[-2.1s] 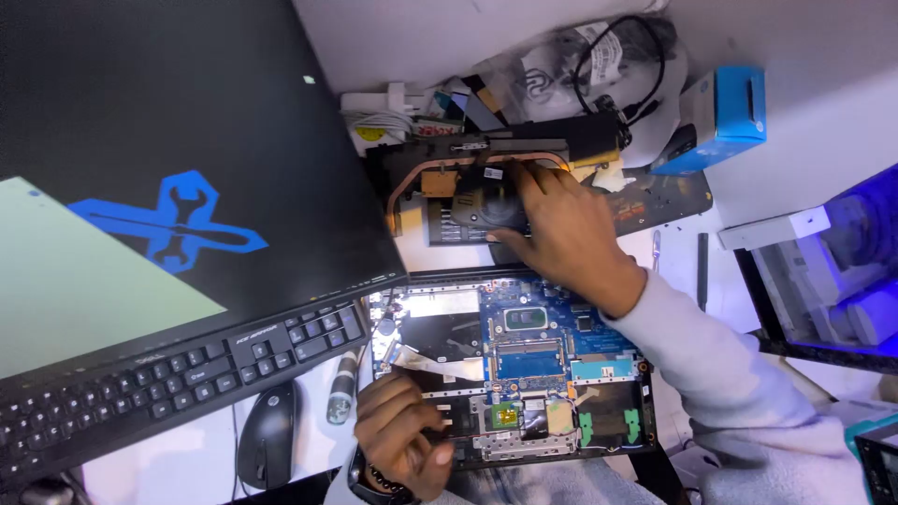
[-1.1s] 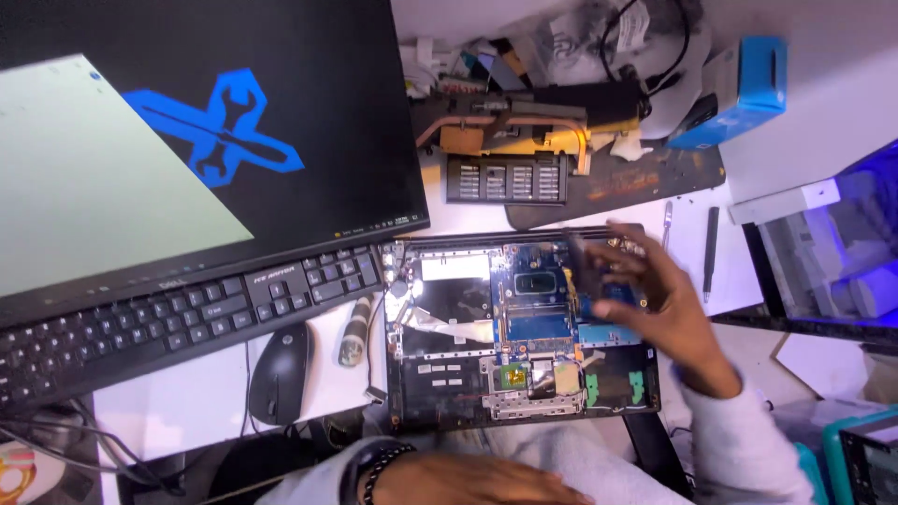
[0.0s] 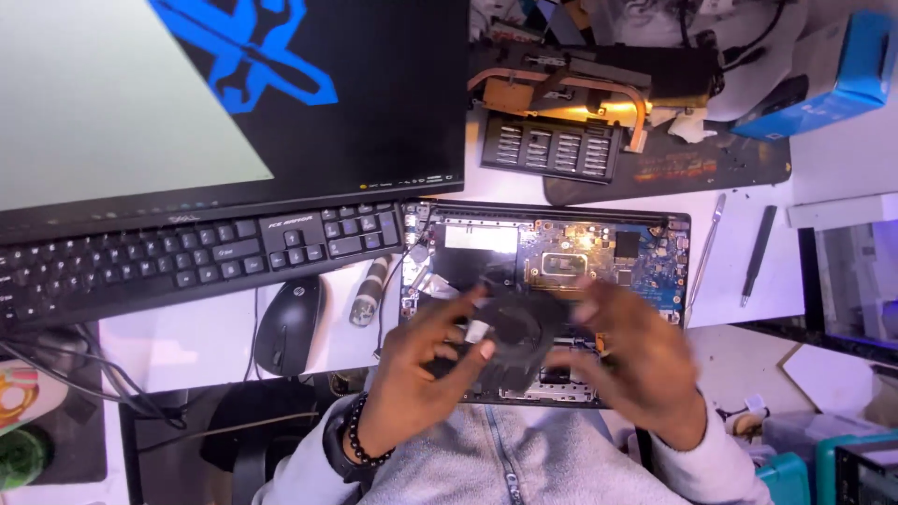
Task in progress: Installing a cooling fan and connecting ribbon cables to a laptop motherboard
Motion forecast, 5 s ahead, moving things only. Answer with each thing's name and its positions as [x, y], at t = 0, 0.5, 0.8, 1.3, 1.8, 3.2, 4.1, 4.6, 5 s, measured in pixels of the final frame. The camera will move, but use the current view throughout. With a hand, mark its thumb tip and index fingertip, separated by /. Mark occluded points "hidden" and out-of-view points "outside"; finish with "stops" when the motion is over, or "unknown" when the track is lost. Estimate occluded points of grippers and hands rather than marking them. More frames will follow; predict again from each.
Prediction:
black laptop cooling fan: [516, 337] [504, 291] [504, 287] [476, 262] [472, 259] [463, 253] [466, 253] [485, 250] [494, 251]
left hand: [488, 351]/[477, 289] [515, 342]/[481, 289] [482, 327]/[455, 256] [454, 299]/[430, 251] [447, 292]/[434, 276] [440, 283]/[429, 274] [439, 283]/[434, 258] [490, 289]/[491, 232] [479, 285]/[504, 231]
right hand: [555, 365]/[580, 321] [546, 324]/[550, 281] [556, 289]/[544, 258] [513, 254]/[505, 229] [484, 298]/[481, 234] [478, 289]/[476, 229] [491, 286]/[481, 225] [552, 266]/[551, 228] [565, 280]/[563, 243]

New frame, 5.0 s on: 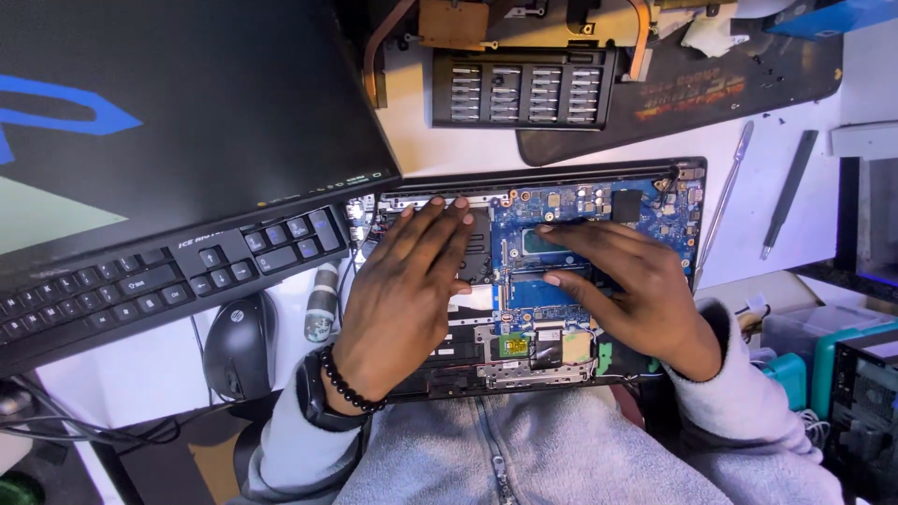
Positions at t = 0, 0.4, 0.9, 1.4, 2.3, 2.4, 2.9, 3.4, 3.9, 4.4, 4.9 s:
black laptop cooling fan: [460, 244] [462, 245] [454, 252] [451, 248] [442, 227] stops
left hand: [448, 284]/[470, 220] [439, 278]/[469, 217] [462, 296]/[459, 224] [418, 279]/[465, 222] [489, 269]/[495, 266] [484, 271]/[492, 266] [479, 277]/[484, 267] [478, 272]/[483, 274] [481, 287]/[485, 277] [480, 274]/[487, 274] [480, 275]/[487, 273]
right hand: [548, 279]/[544, 234] [542, 280]/[538, 239] [533, 314]/[526, 266] [535, 319]/[532, 275] [544, 304]/[547, 270] [541, 303]/[546, 268] [542, 306]/[545, 270] [541, 297]/[545, 270] stops

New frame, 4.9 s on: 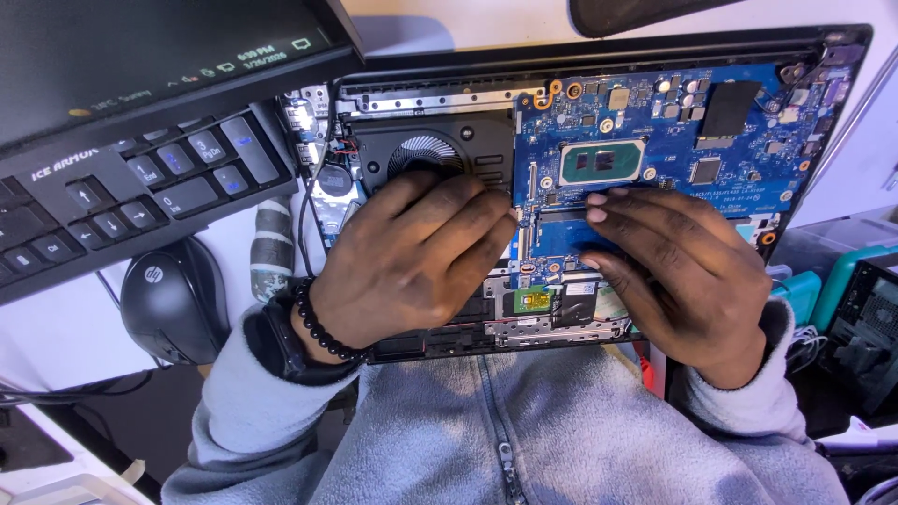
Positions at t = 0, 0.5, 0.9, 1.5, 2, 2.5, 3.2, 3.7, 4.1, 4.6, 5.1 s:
left hand: [497, 229]/[506, 223] [497, 226]/[508, 221] [511, 217]/[512, 220] [507, 229]/[512, 224] [503, 235]/[509, 225] [501, 239]/[510, 226] [512, 223]/[517, 219] [502, 219]/[520, 209] [508, 224]/[519, 217] [516, 216]/[516, 217] [501, 219]/[518, 206]

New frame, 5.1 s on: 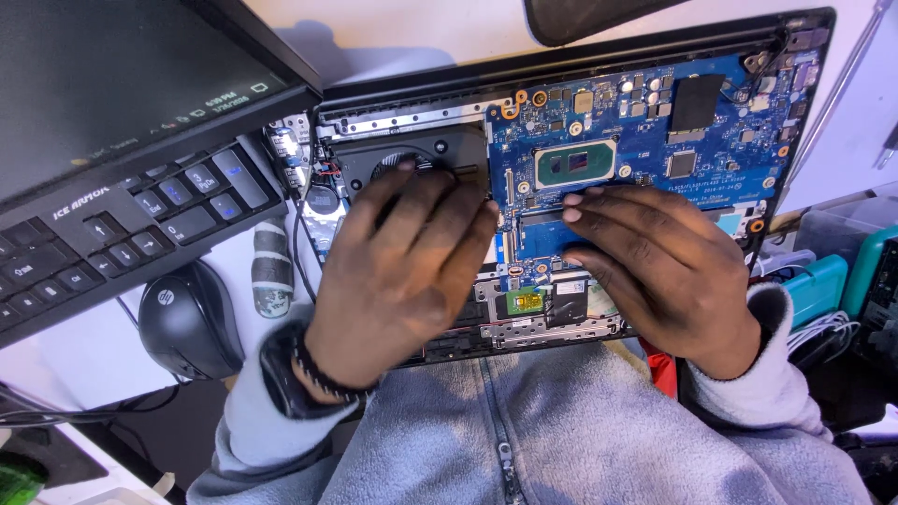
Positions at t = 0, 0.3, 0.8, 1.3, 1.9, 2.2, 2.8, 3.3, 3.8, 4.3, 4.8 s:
black laptop cooling fan: [411, 160] [412, 165] [411, 175] [413, 174] [403, 178] [402, 179] [392, 179] [402, 173] stops
left hand: [475, 224]/[491, 211] [475, 238]/[490, 223] [486, 255]/[497, 233] [472, 243]/[463, 175] [417, 241]/[444, 195] [427, 235]/[445, 195] [426, 232]/[441, 207] [450, 229]/[461, 216] [454, 224]/[462, 221] [458, 227]/[469, 220] [471, 253]/[483, 222]
right hand: [570, 260]/[569, 222] [571, 261]/[569, 221] [570, 261]/[569, 223] [559, 285]/[559, 223] [501, 256]/[496, 237] [482, 247]/[491, 222] [484, 234]/[484, 225] [492, 233]/[498, 223] [505, 246]/[510, 237] stops

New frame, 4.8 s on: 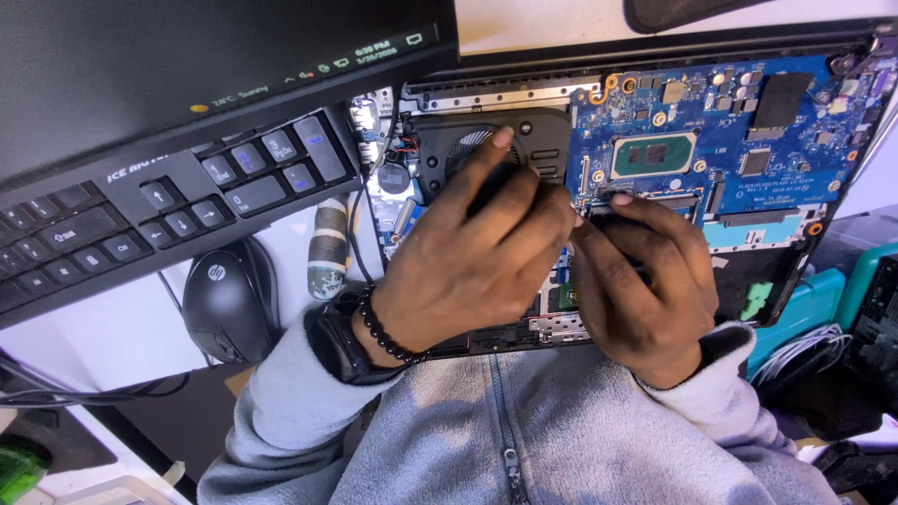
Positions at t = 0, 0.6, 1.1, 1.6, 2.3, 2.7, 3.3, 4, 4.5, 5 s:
left hand: [564, 236]/[567, 207] [552, 238]/[565, 202] [553, 240]/[563, 204] [542, 244]/[560, 213] [561, 238]/[547, 238] [569, 231]/[568, 218] [582, 227]/[576, 216] [566, 224]/[573, 213] [552, 215]/[571, 206] [562, 207]/[573, 201]
right hand: [582, 239]/[584, 225] [581, 242]/[583, 221] [580, 243]/[581, 224] [585, 245]/[576, 213] [619, 245]/[592, 224] [620, 253]/[593, 232] [615, 260]/[598, 234] stops

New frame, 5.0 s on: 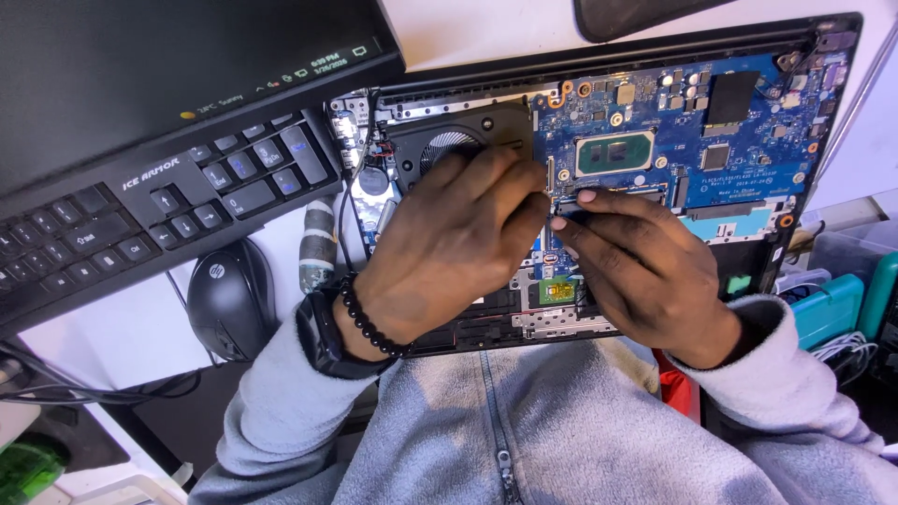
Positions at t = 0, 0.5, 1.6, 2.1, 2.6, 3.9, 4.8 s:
left hand: [526, 199]/[537, 194] [526, 206]/[529, 203] [524, 180]/[520, 210] [536, 207]/[518, 201] [528, 203]/[539, 193] [531, 216]/[538, 206] [513, 227]/[457, 135]
right hand: [582, 249]/[560, 224] [580, 247]/[561, 223] [578, 253]/[563, 227] [577, 254]/[563, 225] [577, 250]/[561, 224] [574, 251]/[560, 228] [552, 269]/[545, 215]

